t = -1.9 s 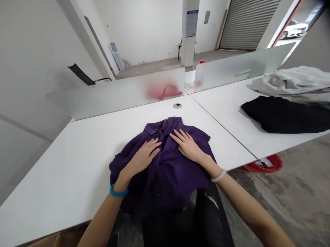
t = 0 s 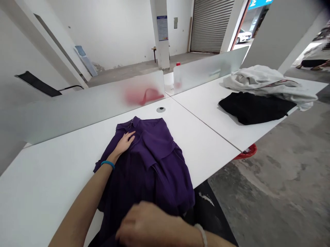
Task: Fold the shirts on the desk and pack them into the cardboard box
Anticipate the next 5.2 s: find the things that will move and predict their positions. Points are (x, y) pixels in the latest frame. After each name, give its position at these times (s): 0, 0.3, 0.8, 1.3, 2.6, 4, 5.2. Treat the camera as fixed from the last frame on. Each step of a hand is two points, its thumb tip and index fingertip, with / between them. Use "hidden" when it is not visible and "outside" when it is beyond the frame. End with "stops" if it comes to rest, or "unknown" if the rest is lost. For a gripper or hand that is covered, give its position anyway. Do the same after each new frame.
purple button-up shirt: (144, 175) (145, 177) (144, 175) (147, 177) (158, 180) (152, 175) (151, 172)
left hand: (134, 137)/(135, 132) (134, 137)/(135, 133) (132, 137)/(134, 133) (132, 137)/(133, 134) (136, 140)/(135, 133) (137, 136)/(135, 131) (134, 124)/(133, 126)
right hand: (124, 231)/(124, 228) (147, 176)/(141, 172) (139, 187)/(136, 185) (219, 140)/(224, 134) (220, 177)/(216, 181) (174, 216)/(180, 224) (179, 231)/(162, 222)

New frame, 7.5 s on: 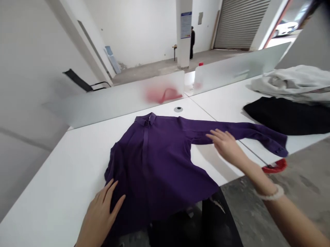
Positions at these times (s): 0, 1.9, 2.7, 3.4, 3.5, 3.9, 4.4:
purple button-up shirt: (157, 168) (161, 182) (158, 170) (157, 169) (156, 168) (163, 165) (161, 166)
right hand: (207, 144)/(199, 139) (231, 204)/(231, 199) (152, 146)/(149, 137) (143, 134)/(143, 127) (143, 133)/(144, 126) (144, 125)/(145, 119) (147, 120)/(148, 119)

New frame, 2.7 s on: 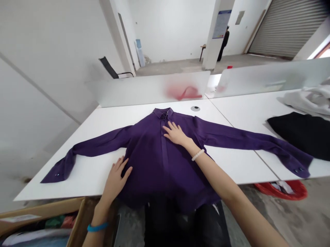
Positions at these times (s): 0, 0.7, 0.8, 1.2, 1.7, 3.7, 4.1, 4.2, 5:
purple button-up shirt: (166, 156) (165, 156) (165, 155) (170, 156) (168, 155) (163, 148) (162, 149) stops
left hand: (131, 167)/(129, 158) (130, 169)/(126, 159) (130, 170)/(128, 160) (128, 170)/(129, 160) (131, 170)/(131, 159) (175, 179)/(182, 173) (178, 183)/(184, 172) (177, 185)/(183, 172) (177, 187)/(182, 172)
right hand: (165, 134)/(164, 126) (157, 123)/(159, 117) (158, 122)/(159, 117) (160, 115)/(162, 111) (164, 111)/(165, 111) outside (312, 157)/(318, 162) (309, 161)/(313, 164) (313, 156)/(307, 151)

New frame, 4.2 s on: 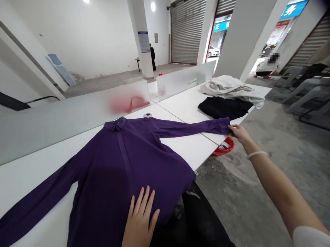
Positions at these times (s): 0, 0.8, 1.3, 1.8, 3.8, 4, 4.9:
purple button-up shirt: (128, 175) (126, 174) (129, 180) (125, 186) (138, 175) (133, 178) (134, 176)
left hand: (155, 209)/(156, 190) (156, 211)/(155, 191) (178, 194)/(175, 177) (172, 206)/(174, 188) outside outside (95, 181)/(98, 177)
right hand: (225, 126)/(227, 127) (225, 122)/(222, 120) (223, 97)/(225, 92) (140, 111)/(136, 107) (158, 189)/(149, 184) (158, 188)/(149, 184) (168, 152)/(169, 141)

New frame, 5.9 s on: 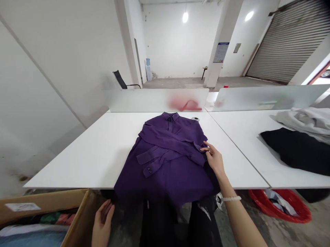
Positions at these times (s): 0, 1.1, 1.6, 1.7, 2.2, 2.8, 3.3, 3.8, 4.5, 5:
purple button-up shirt: (169, 156) (168, 162) (170, 153) (170, 151) (172, 141) (172, 145) (171, 146) (176, 147) (181, 156) (162, 154)
left hand: (112, 205)/(109, 201) (127, 195)/(128, 190) unknown
right hand: (206, 151)/(204, 141) (201, 205)/(198, 201) unknown

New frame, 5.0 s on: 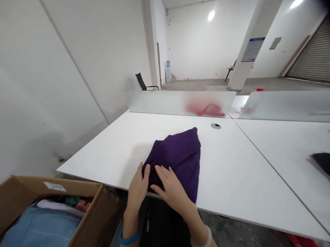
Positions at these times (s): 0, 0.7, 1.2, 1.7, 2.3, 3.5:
purple button-up shirt: (175, 161) (173, 168) (176, 169) (62, 206) outside hidden
left hand: (149, 166)/(144, 163) (143, 178)/(142, 174) (138, 193)/(140, 180) outside outside (227, 188)/(230, 190)
right hand: (151, 186)/(152, 168) (187, 187)/(190, 171) unknown

